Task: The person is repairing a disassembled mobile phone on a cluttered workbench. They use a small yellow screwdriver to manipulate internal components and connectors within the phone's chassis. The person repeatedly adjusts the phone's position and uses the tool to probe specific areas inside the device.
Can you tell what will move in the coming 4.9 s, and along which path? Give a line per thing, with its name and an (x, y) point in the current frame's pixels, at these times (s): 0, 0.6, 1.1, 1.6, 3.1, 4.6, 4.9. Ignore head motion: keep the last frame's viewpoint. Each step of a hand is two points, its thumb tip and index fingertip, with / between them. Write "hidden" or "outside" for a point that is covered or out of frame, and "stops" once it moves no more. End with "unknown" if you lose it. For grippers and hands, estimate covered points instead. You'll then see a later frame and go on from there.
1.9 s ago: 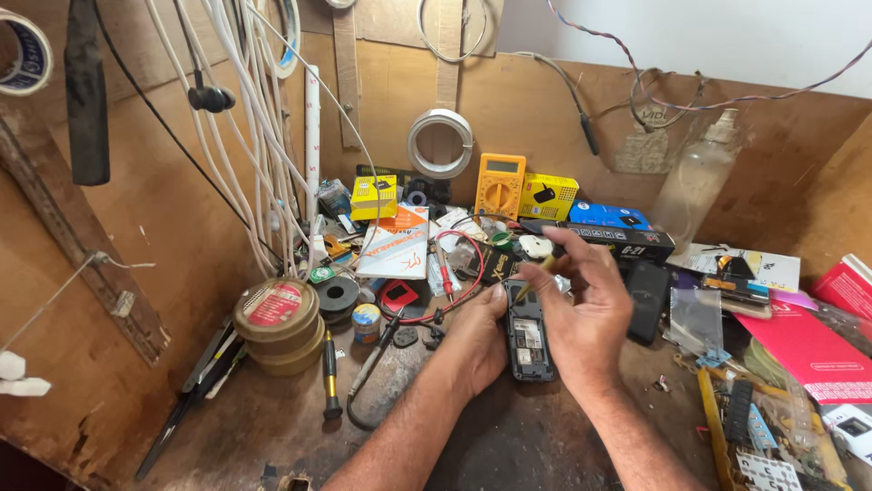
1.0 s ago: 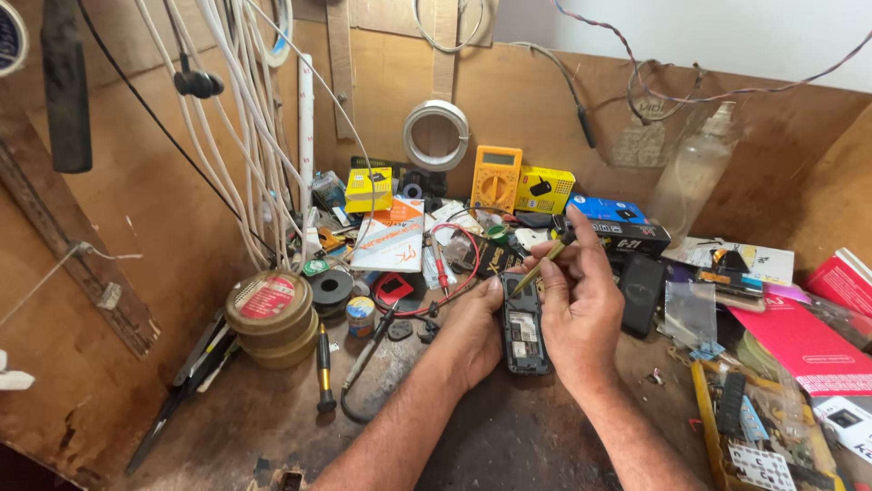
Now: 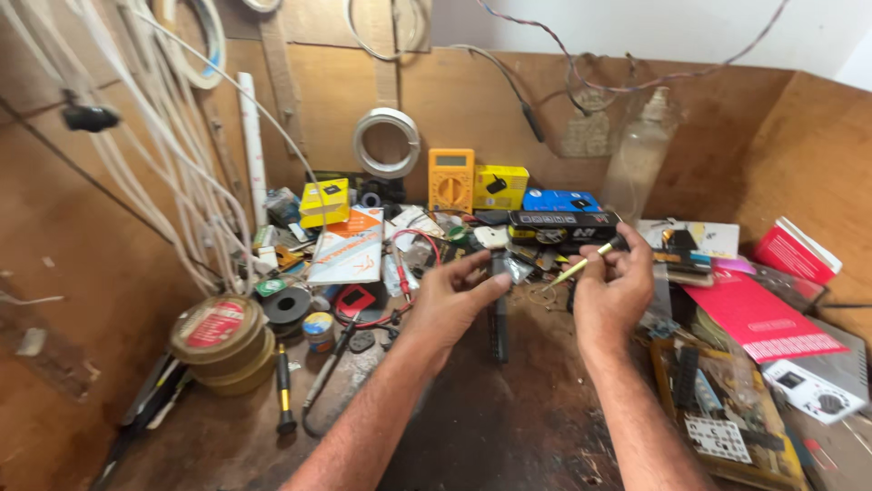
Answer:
black mobile phone with back cover removed: (499, 307) (513, 292) (544, 312) (506, 302) (481, 316) stops
small yellow screwdriver with black cap: (583, 265) (584, 268) (584, 272) (588, 270) (512, 262) stops
left hand: (507, 276)/(498, 252) (531, 282)/(516, 281) (539, 317)/(531, 307) (523, 271)/(512, 284) (481, 302)/(487, 288) stops
right hand: (594, 254)/(619, 226) (599, 254)/(625, 229) (606, 254)/(632, 232) (602, 254)/(632, 233) (500, 266)/(527, 220) (497, 265)/(518, 216) (500, 267)/(517, 215)

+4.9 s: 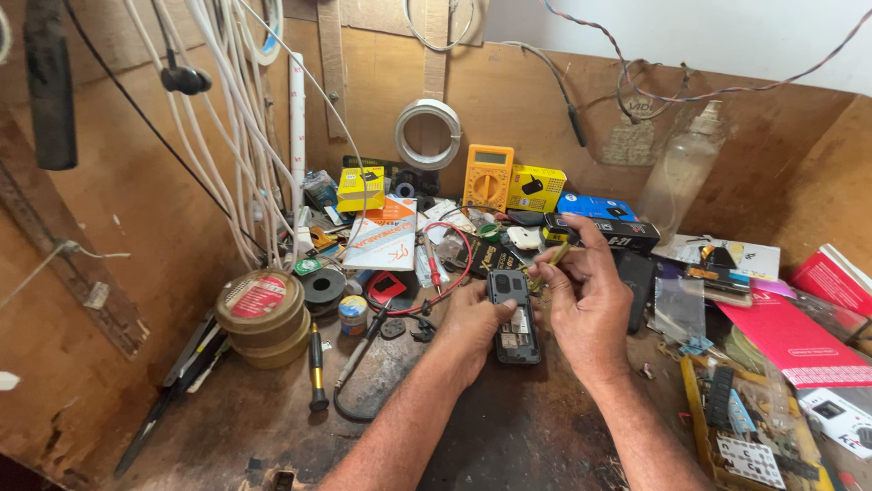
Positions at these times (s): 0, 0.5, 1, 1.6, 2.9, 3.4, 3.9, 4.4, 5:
right hand: (544, 265)/(568, 215) (536, 267)/(569, 220) (527, 273)/(560, 222) (529, 276)/(558, 221) (542, 257)/(564, 218) (551, 254)/(566, 216) (549, 256)/(562, 217) (540, 255)/(558, 219) (544, 251)/(563, 208)

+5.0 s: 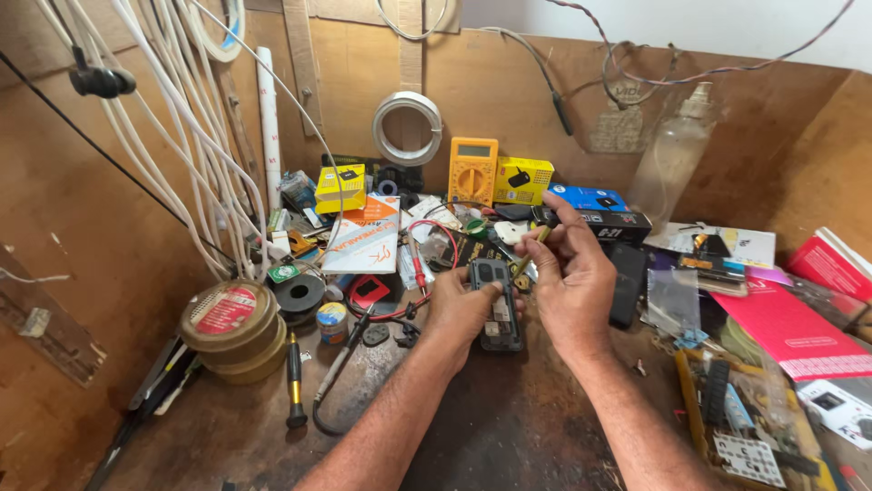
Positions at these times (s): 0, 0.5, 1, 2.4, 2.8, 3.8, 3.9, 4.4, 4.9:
right hand: (527, 242)/(545, 196) (539, 245)/(555, 197) (520, 250)/(544, 203) (540, 244)/(558, 197) (538, 247)/(563, 198) (535, 247)/(561, 204) (541, 249)/(567, 198) (530, 249)/(557, 202) (521, 250)/(552, 203)

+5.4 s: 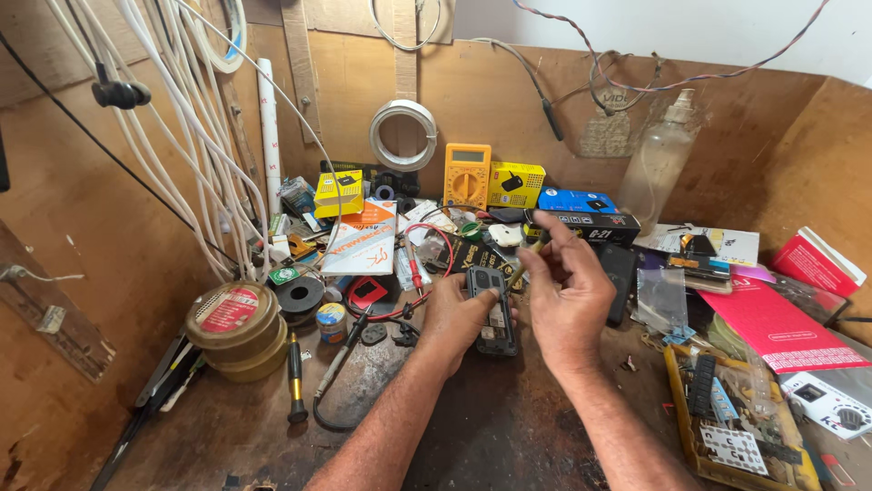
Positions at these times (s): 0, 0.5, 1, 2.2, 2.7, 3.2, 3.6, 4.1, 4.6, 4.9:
black mobile phone with back cover removed: (492, 311) (488, 312) (489, 306) (511, 291) (483, 279) (475, 275) stops
small yellow screwdriver with black cap: (529, 259) (536, 258) (573, 261) (591, 262) (568, 257) (502, 269) (492, 273) (479, 276) stops
left hand: (497, 290)/(501, 288) (495, 288)/(499, 286) (491, 279)/(488, 271) (511, 263)/(517, 279) (454, 263)/(485, 255) (458, 266)/(465, 239) (453, 268)/(458, 240) stops
right hand: (523, 252)/(542, 210) (536, 255)/(570, 203) (566, 260)/(591, 218) (587, 255)/(622, 220) (558, 253)/(593, 209) (499, 267)/(529, 219) (485, 276)/(513, 225) (463, 289)/(486, 233) (470, 289)/(490, 231) (467, 280)/(485, 230)

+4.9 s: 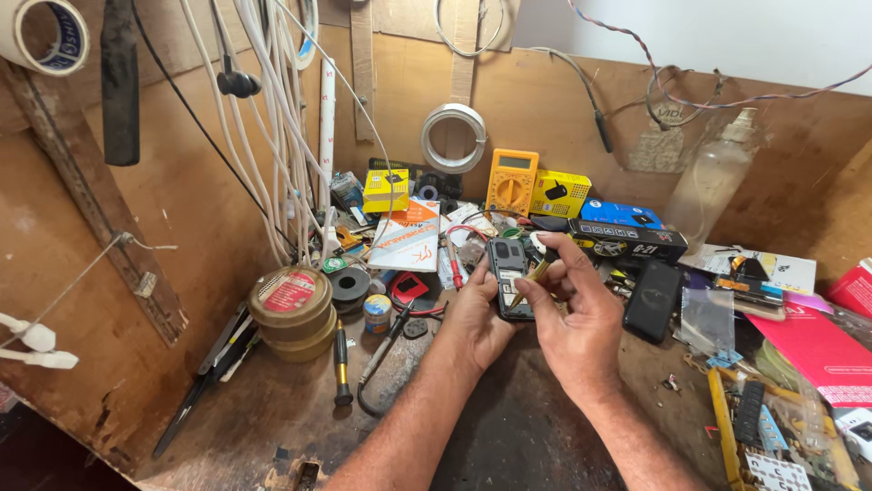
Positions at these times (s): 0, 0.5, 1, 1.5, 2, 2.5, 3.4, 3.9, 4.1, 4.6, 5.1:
black mobile phone with back cover removed: (512, 280) (512, 279) (515, 280) (514, 281) (516, 282) (517, 282) (557, 275) (508, 270) stops
small yellow screwdriver with black cap: (534, 277) (535, 276) (534, 278) (533, 276) (537, 278) (540, 276) (620, 285) (626, 276) (620, 272) (582, 277) (572, 279)
left hand: (501, 269)/(503, 242) (499, 270)/(503, 243) (500, 270)/(507, 243) (504, 271)/(512, 245) (506, 274)/(510, 246) (510, 271)/(514, 241) (575, 307)/(543, 242) (499, 263)/(516, 259) (511, 285)/(517, 267) stops
right hand: (519, 281)/(542, 235) (530, 276)/(546, 233) (531, 275)/(535, 251) (531, 275)/(546, 229) (527, 273)/(546, 230) (538, 275)/(558, 222) (618, 277)/(637, 240) (613, 282)/(650, 236) (612, 271)/(659, 230) (574, 281)/(609, 235) (563, 284)/(593, 238)

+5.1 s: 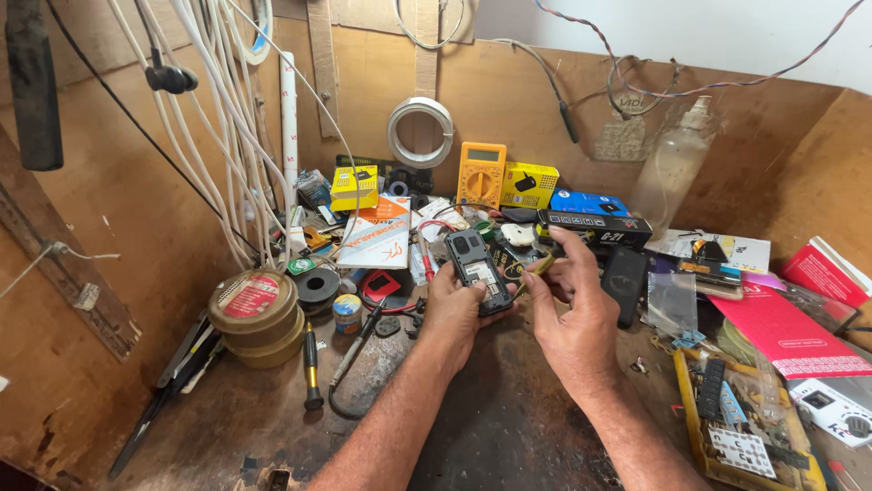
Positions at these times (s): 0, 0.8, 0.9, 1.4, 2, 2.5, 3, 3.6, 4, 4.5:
right hand: (530, 277)/(556, 230) (524, 281)/(544, 229) (524, 282)/(544, 229) (543, 269)/(575, 226) (534, 276)/(563, 230) (520, 279)/(546, 232) (526, 284)/(545, 229) (518, 277)/(537, 231) (525, 268)/(543, 230) (540, 266)/(552, 226)

